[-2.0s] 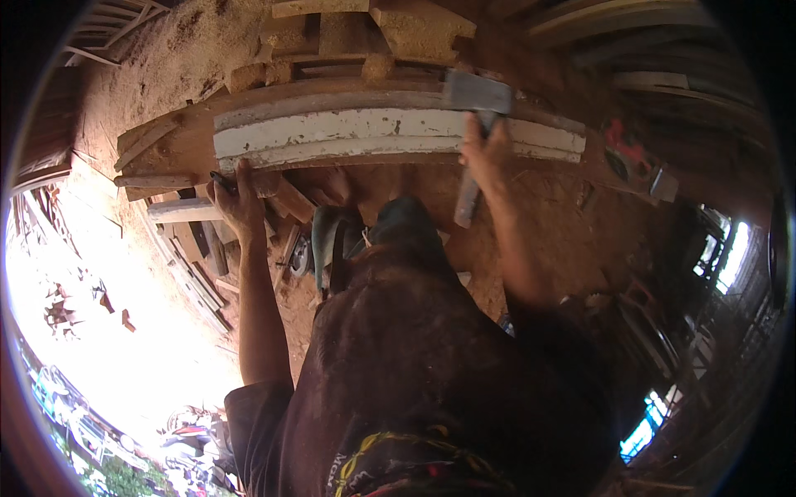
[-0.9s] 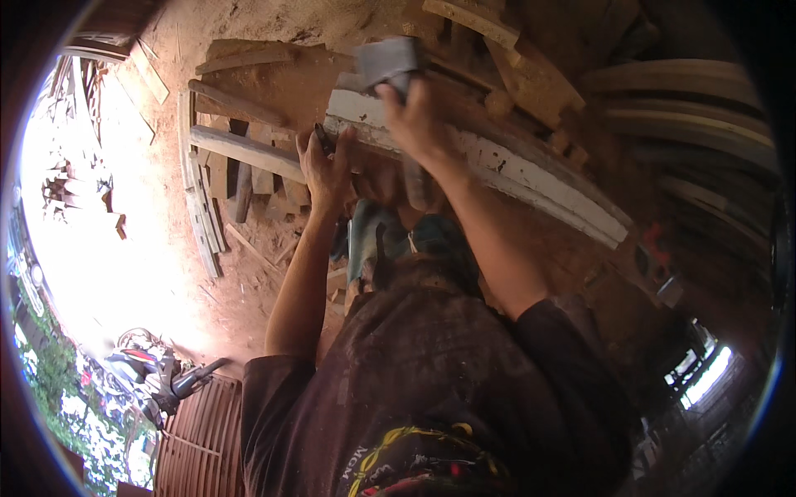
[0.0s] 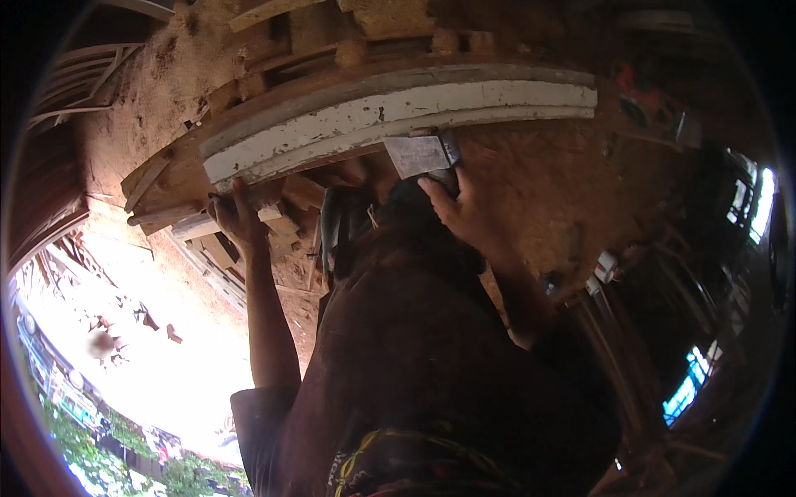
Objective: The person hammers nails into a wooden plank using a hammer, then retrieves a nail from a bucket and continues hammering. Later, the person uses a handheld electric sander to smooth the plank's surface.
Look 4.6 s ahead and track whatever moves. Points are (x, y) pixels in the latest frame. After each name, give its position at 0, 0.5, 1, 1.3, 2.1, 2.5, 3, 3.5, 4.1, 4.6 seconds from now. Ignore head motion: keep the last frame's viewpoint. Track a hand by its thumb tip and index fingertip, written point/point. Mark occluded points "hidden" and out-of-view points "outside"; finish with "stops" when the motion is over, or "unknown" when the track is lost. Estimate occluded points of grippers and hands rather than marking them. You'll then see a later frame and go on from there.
steel hatchet with wooden handle: (433, 168) (365, 128) (457, 131) (478, 115) (501, 232) (516, 215) (562, 150) (406, 157) (445, 133) (585, 161)
white-painted wooden plank: (392, 108) (397, 94) (389, 93) (373, 78) (404, 85) (409, 87) (393, 88) (393, 88) (393, 88) (406, 80)
small dark metal pincers: (221, 199) (219, 189) (218, 190) (199, 193) hidden hidden (414, 100) hidden hidden hidden
left hand: (239, 179)/(234, 186) (240, 171)/(227, 179) (235, 169)/(226, 179) (217, 169)/(192, 177) (465, 110)/(458, 63) (467, 104)/(471, 66) (429, 80)/(411, 70) (248, 257)/(254, 261) (299, 239)/(297, 255) (393, 128)/(394, 84)
right hand: (430, 178)/(441, 174) (351, 138)/(377, 123) (441, 136)/(452, 130) (473, 118)/(486, 113) (503, 224)/(499, 227) (514, 208)/(512, 212) (562, 150)/(551, 153) (393, 164)/(415, 145) (431, 143)/(447, 123) (590, 150)/(584, 151)

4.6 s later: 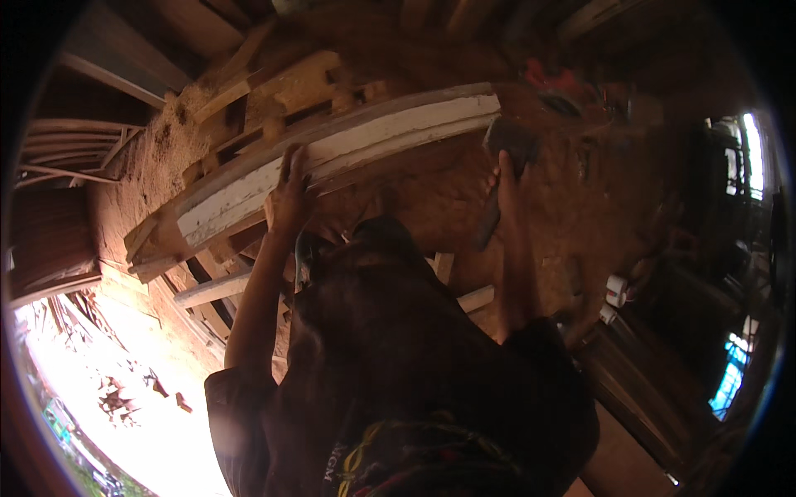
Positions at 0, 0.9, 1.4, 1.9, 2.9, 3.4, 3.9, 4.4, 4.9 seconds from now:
steel hatchet with wooden handle: (505, 164) (470, 109) (418, 117) (312, 144) (521, 111) (320, 175) (340, 149) (349, 153) (517, 94)
white-painted wooden plank: (338, 145) (340, 170) (337, 170) (337, 170) (340, 181) (341, 171) (340, 163) (336, 160) (343, 168)
small dark metal pincers: hidden hidden hidden (222, 282) (190, 249) (194, 248) (202, 244) (204, 235) (191, 248)
left hand: (315, 185)/(305, 148) (304, 196)/(291, 153) (281, 243)/(253, 224) (232, 265)/(212, 259) (192, 207)/(188, 226) (192, 208)/(185, 221) (197, 204)/(192, 218) (198, 196)/(193, 213) (191, 198)/(188, 225)
right hand: (502, 150)/(503, 156) (456, 103)/(460, 106) (402, 115)/(409, 121) (301, 152)/(317, 142) (506, 97)/(522, 102) (307, 184)/(326, 175) (326, 157)/(342, 152) (333, 161)/(344, 158) (493, 91)/(518, 90)

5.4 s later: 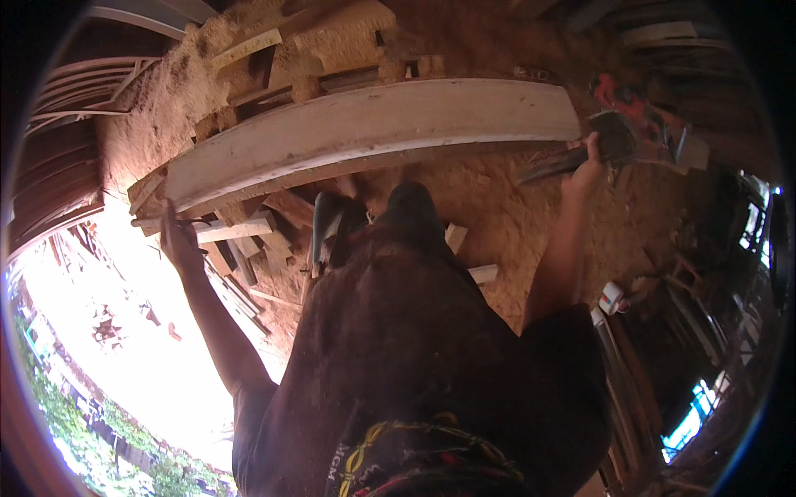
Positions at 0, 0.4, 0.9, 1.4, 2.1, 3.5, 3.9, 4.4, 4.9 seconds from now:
steel hatchet with wooden handle: (591, 147) (554, 168) (339, 166) (364, 164) (455, 170) (678, 155) (676, 154) (689, 168) (689, 168)
white-painted wooden plank: (371, 124) (368, 136) (369, 130) (354, 134) stops
red electric planer: (634, 114) (634, 114) (634, 114) (634, 114) (634, 114) (634, 114) (634, 114) (630, 127) (627, 129)
small dark metal pincers: (193, 224) (200, 223) (202, 225) (201, 216) hidden (661, 159) stops
left hand: (171, 206)/(176, 199) (211, 200)/(196, 202) (216, 198)/(202, 196) (222, 194)/(205, 191) (413, 152)/(430, 159) (593, 162)/(585, 153) (635, 137)/(617, 125) (637, 133)/(622, 126) (631, 159)/(624, 159)
right hand: (595, 133)/(587, 134) (563, 151)/(549, 156) (324, 166)/(341, 172) (354, 168)/(369, 182) (424, 187)/(438, 164) (666, 154)/(671, 157) (665, 151)/(674, 152) (640, 165)/(631, 163) (631, 160)/(623, 158)

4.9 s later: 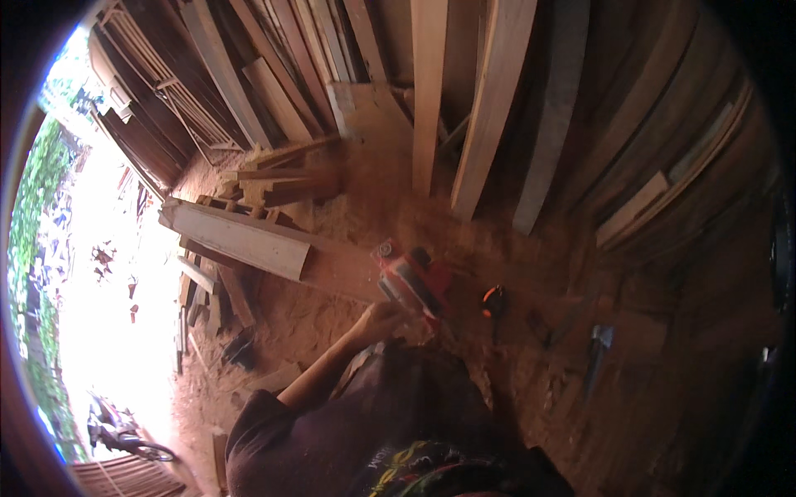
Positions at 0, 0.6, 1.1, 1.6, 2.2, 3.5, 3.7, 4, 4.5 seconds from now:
white-painted wooden plank: (234, 237) (234, 237) (234, 237) (234, 237) (234, 237) (234, 237) (234, 237) (234, 237) (244, 253)
orange and black tape measure: (494, 301) (494, 301) (494, 301) (496, 342) (497, 375) hidden hidden hidden hidden
left hand: (409, 314)/(412, 318) (499, 332)/(505, 321) (506, 321)/(519, 309) (499, 343)/(512, 330) (448, 348)/(455, 343) (362, 330)/(364, 330) (356, 331)/(356, 327) (327, 288)/(314, 289) (311, 289)/(306, 283)
right hand: (490, 348)/(485, 347) (510, 330)/(506, 327) (521, 313)/(523, 307) (514, 360)/(514, 357) (518, 367)/(513, 367) (584, 339)/(581, 340) (574, 354)/(571, 357) (523, 366)/(520, 372) (433, 282)/(468, 268)

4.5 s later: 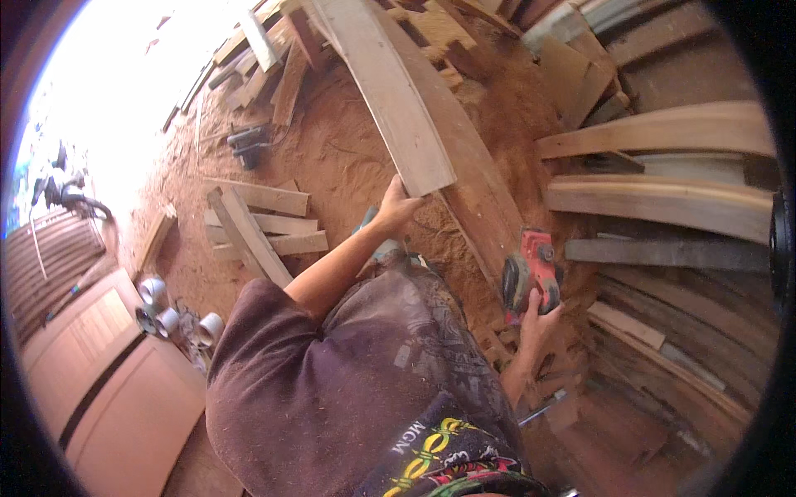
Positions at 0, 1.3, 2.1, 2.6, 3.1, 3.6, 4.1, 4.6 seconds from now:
white-painted wooden plank: (383, 84) (384, 101) (386, 95) (385, 95) (387, 96) (398, 95) (390, 11) (401, 81)
red electric planer: (532, 276) (512, 230) (513, 222) (512, 223) (512, 223) (511, 224) (512, 226) (514, 230)
left hand: (432, 190)/(423, 172) (406, 186)/(420, 188) (447, 211)/(425, 170) (455, 221)/(429, 168) (452, 216)/(427, 168) (452, 207)/(421, 154) (425, 90)/(415, 66) (387, 136)/(420, 140)
right hand: (538, 292)/(559, 299) (518, 239)/(522, 242) (518, 235)/(521, 234) (520, 235)/(521, 232) (519, 234)/(521, 233) (515, 238)/(517, 239) (507, 238)/(511, 242) (508, 241)/(511, 238)

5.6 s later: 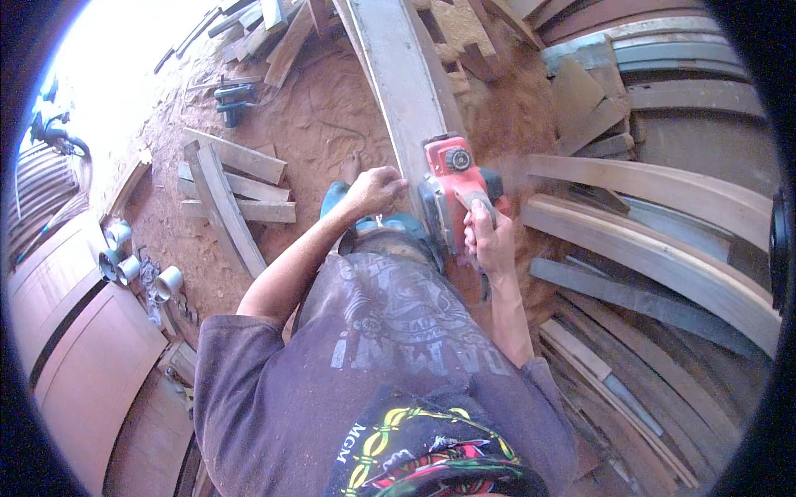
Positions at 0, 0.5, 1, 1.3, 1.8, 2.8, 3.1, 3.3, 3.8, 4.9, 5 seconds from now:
white-painted wooden plank: (404, 87) (401, 99) (405, 100) (407, 73) (392, 42) (392, 42) (392, 42) (392, 42) (392, 42) outside outside
red electric planer: (458, 196) (423, 67) (487, 244) (492, 246) (433, 137) (399, 39) (414, 57) (462, 156) (427, 59) (416, 37) (417, 38)
left hand: (404, 183)/(397, 188) (401, 187)/(394, 189) (416, 225)/(421, 165) (419, 172)/(424, 114) (294, 198)/(266, 180) (265, 160)/(260, 162) (272, 61)/(268, 53) (262, 71)/(258, 69) (344, 6)/(333, 6) outside outside
right hand: (476, 202)/(468, 223) (436, 31)/(424, 59) (514, 252)/(490, 262) (503, 265)/(485, 271) (449, 139)/(443, 163) (408, 12)/(405, 43) (434, 29)/(422, 61) (486, 165)/(475, 189) (448, 60)/(445, 87) (420, 40)/(417, 60) (417, 43)/(416, 64)

